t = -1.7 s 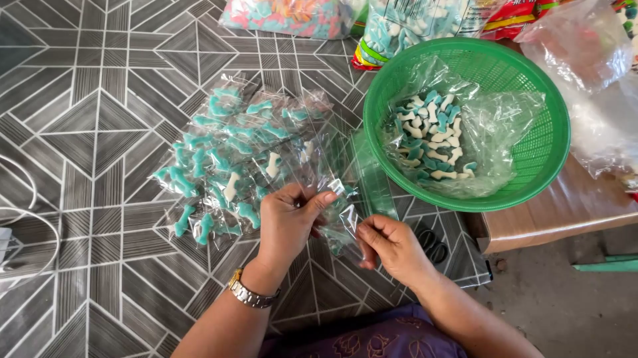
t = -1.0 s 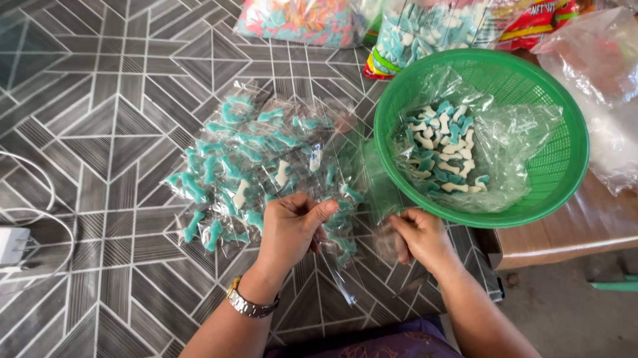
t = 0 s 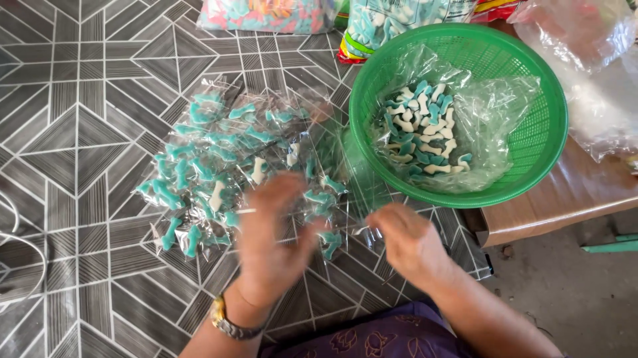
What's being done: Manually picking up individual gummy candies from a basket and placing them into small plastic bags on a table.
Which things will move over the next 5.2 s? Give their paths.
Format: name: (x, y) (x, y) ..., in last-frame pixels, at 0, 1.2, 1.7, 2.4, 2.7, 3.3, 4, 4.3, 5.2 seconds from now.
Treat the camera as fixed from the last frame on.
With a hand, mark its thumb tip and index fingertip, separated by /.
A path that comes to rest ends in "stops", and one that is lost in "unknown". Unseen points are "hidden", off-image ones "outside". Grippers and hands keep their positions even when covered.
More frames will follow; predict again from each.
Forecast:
small clear plastic bag: (337, 219) (305, 193) (314, 195) (304, 201) (318, 180) (331, 162) (345, 151) (341, 153) (341, 157)
blue and white gummy candy: hidden hidden (346, 155) hidden hidden (313, 203) (315, 198) (304, 192) (309, 198)
left hand: (326, 216)/(301, 183) (299, 189)/(303, 178) (309, 195)/(311, 182) (326, 212)/(307, 175) (320, 218)/(322, 182) (324, 221)/(319, 205) (325, 216)/(316, 215) (314, 205)/(306, 200) (302, 195)/(287, 178)
right hand: (385, 212)/(371, 219) (396, 142)/(406, 135) (357, 157)/(354, 145) (315, 186)/(312, 189) (323, 163)/(329, 166) (323, 172)/(326, 166) (327, 182)/(331, 173) (317, 193)/(321, 178) (309, 195)/(313, 184)

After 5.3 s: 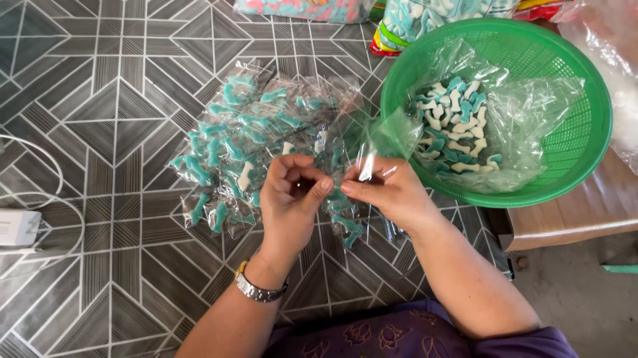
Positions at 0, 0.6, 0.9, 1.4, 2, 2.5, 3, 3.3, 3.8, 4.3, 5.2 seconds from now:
small clear plastic bag: (377, 149) (376, 150) (377, 155) (368, 139) (334, 147) (335, 149) (339, 159) hidden hidden hidden hidden
blue and white gummy candy: (341, 188) (344, 192) (334, 189) (338, 190) (357, 191) (355, 187) (352, 183) (351, 181) hidden hidden hidden
small clear plastic bag: hidden hidden hidden hidden hidden hidden (392, 182) (382, 201) (348, 172) (362, 214) (348, 205)
left hand: (330, 178)/(310, 163) (344, 198)/(339, 171) (339, 190)/(336, 179) (349, 194)/(333, 185) (348, 200)/(339, 180) (345, 200)/(349, 186) (356, 207)/(350, 187) (373, 213)/(370, 195) (348, 191)/(356, 176) (319, 185)/(303, 169) (354, 194)/(354, 197)
right hand: (340, 188)/(345, 176) (351, 188)/(355, 179) (346, 190)/(349, 186) (344, 185)/(349, 173) (355, 170)/(358, 151) (346, 186)/(353, 167) (385, 215)/(386, 212) (398, 227)/(383, 228) (350, 250)/(351, 212) (412, 212)/(407, 214) (440, 148)/(439, 141)

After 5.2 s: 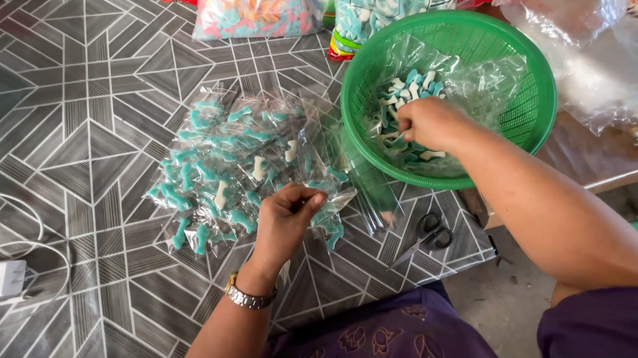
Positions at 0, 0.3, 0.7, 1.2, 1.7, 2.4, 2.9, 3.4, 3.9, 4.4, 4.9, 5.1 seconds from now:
small clear plastic bag: (319, 207) (324, 201) (323, 198) (318, 196) (312, 196) (321, 178) (321, 160) (317, 167) (312, 152) (326, 181) (347, 189) (322, 174)
blue and white gummy candy: hidden (392, 129) (333, 172) (317, 177) (313, 188) (325, 194) (321, 190) (318, 196) hidden hidden hidden hidden
left hand: (322, 195)/(324, 199) (322, 194)/(326, 194) (320, 193)/(324, 192) (318, 194)/(319, 187) (320, 195)/(319, 178) (333, 212)/(325, 185) (325, 203)/(315, 187) (324, 203)/(319, 195) (315, 187)/(314, 185) (337, 223)/(335, 221) (343, 228)/(349, 225) (331, 213)/(328, 220)
right hand: (406, 139)/(404, 133) (398, 130)/(397, 120) (339, 166)/(338, 155) (324, 172)/(327, 163) (321, 186)/(322, 178) (334, 167)/(339, 168) (323, 180)/(326, 173) (319, 180)/(325, 176) (306, 173)/(310, 169) (311, 204)/(317, 199) (350, 164)/(359, 153) (343, 160)/(342, 149)

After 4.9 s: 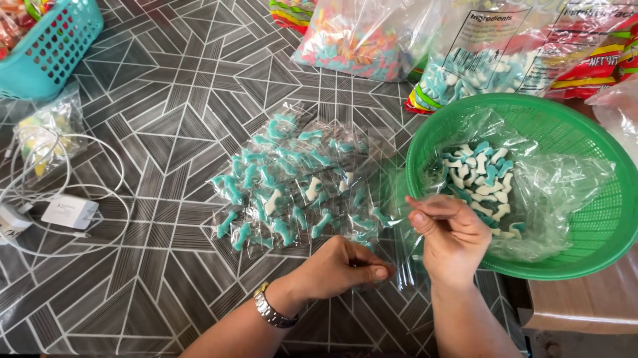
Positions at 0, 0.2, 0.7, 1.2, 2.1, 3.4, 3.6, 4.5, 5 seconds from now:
small clear plastic bag: (404, 239) (383, 216) (367, 177) (368, 182) (363, 197) hidden hidden hidden hidden
small clear plastic bag: hidden hidden hidden hidden (404, 243) (414, 249) (400, 269) (383, 268) (374, 237)
left hand: (387, 275)/(391, 273) (378, 255)/(372, 261) (356, 225)/(352, 201) (358, 227)/(347, 195) (366, 233)/(366, 219) (389, 267)/(401, 244) (399, 277)/(411, 274) (384, 270)/(384, 276) (373, 233)/(375, 241)
right hand: (414, 216)/(426, 209) (408, 210)/(411, 200) (369, 215)/(372, 208) (369, 218)/(388, 198) (417, 273)/(414, 251) (433, 267)/(437, 270) (394, 294)/(397, 293) (399, 269)/(401, 264) (458, 209)/(466, 200)

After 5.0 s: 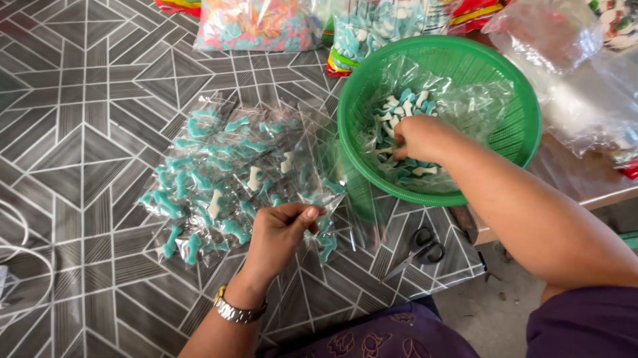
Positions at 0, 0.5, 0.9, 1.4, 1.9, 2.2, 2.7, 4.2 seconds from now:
small clear plastic bag: (321, 209) (316, 204) (322, 210) (306, 216) (309, 218) (307, 212) (340, 177) (315, 156)
blue and white gummy candy: hidden hidden (327, 195) (319, 208) (322, 205) (324, 203) (328, 199) (304, 195)
left hand: (318, 205)/(323, 212) (314, 199)/(322, 209) (320, 205)/(323, 207) (315, 208)/(314, 191) (332, 227)/(320, 195) (326, 224)/(309, 198) (328, 227)/(338, 226) (306, 204)/(298, 195)
right hand: (396, 159)/(401, 148) (418, 131)/(413, 119) (333, 186)/(330, 184) (321, 219)/(323, 206) (319, 222)/(329, 227) (310, 220)/(318, 226) (373, 152)/(363, 152) (308, 187)/(310, 184)

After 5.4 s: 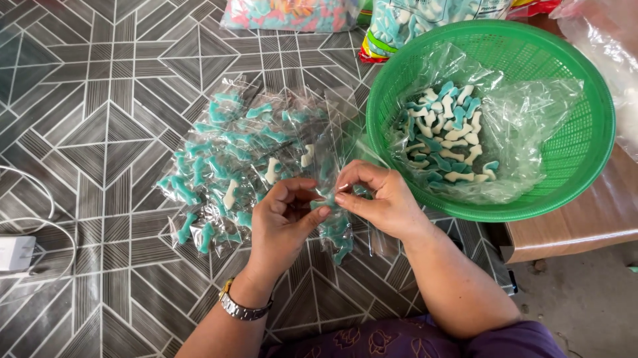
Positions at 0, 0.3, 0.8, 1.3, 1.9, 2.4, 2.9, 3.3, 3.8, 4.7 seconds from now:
small clear plastic bag: (351, 159) (355, 149) (352, 127) (320, 154) (322, 150) (335, 168) hidden hidden hidden hidden
blue and white gummy candy: (323, 203) (335, 210) hidden hidden hidden hidden hidden hidden hidden hidden
small clear plastic bag: hidden hidden hidden hidden hidden (371, 210) (385, 210) (358, 222) (340, 207) (325, 261)
left hand: (329, 207)/(313, 183) (340, 224)/(327, 199) (326, 201)/(320, 200) (317, 200)/(309, 194) (319, 205)/(325, 186) (325, 202)/(314, 175) (340, 216)/(342, 201) (354, 235)/(357, 214) (303, 202)/(271, 166) (354, 235)/(357, 228)
right hand: (333, 199)/(337, 190) (327, 199)/(334, 186) (331, 204)/(339, 169) (330, 194)/(346, 163) (336, 187)/(344, 160) (365, 217)/(368, 217) (393, 226)/(392, 229) (349, 270)/(353, 264) (373, 229)/(372, 221) (403, 185)/(390, 177)

